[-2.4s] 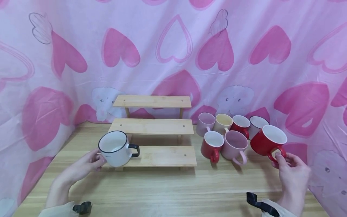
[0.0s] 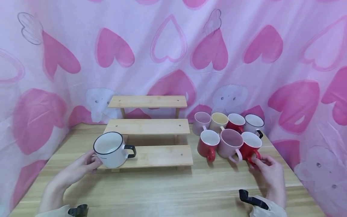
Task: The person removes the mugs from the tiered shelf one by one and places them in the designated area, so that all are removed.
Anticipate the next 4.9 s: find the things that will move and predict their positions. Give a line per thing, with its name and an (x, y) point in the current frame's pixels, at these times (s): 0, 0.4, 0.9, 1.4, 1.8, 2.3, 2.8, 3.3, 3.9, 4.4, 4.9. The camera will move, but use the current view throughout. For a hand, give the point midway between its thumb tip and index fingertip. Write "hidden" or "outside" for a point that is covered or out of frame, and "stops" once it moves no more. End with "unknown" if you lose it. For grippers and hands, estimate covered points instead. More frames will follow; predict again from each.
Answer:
right hand: (254, 159) (254, 159) (256, 158) (274, 140) (255, 135) (218, 136) (168, 145) (148, 153) (138, 153) (133, 153) (131, 151)

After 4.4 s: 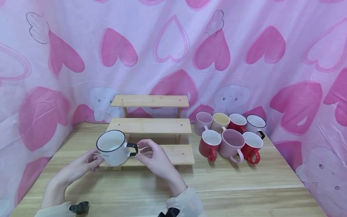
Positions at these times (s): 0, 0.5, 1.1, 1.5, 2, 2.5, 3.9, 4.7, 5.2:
large white mug with black handle: (113, 148) (113, 148) (114, 148) (116, 149) (119, 147) (131, 138) (211, 121) (259, 126) (282, 127)
right hand: (135, 151) (133, 149) (134, 151) (135, 151) (139, 148) (153, 140) (232, 132) (277, 139) (306, 146)

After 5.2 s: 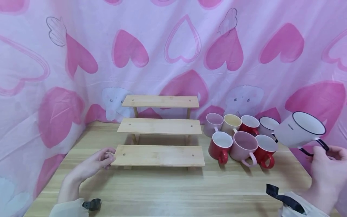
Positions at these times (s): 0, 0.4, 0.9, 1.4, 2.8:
large white mug with black handle: (299, 130) (302, 137) (298, 146) (290, 151) hidden
right hand: (326, 152) (326, 158) (317, 163) (309, 165) unknown

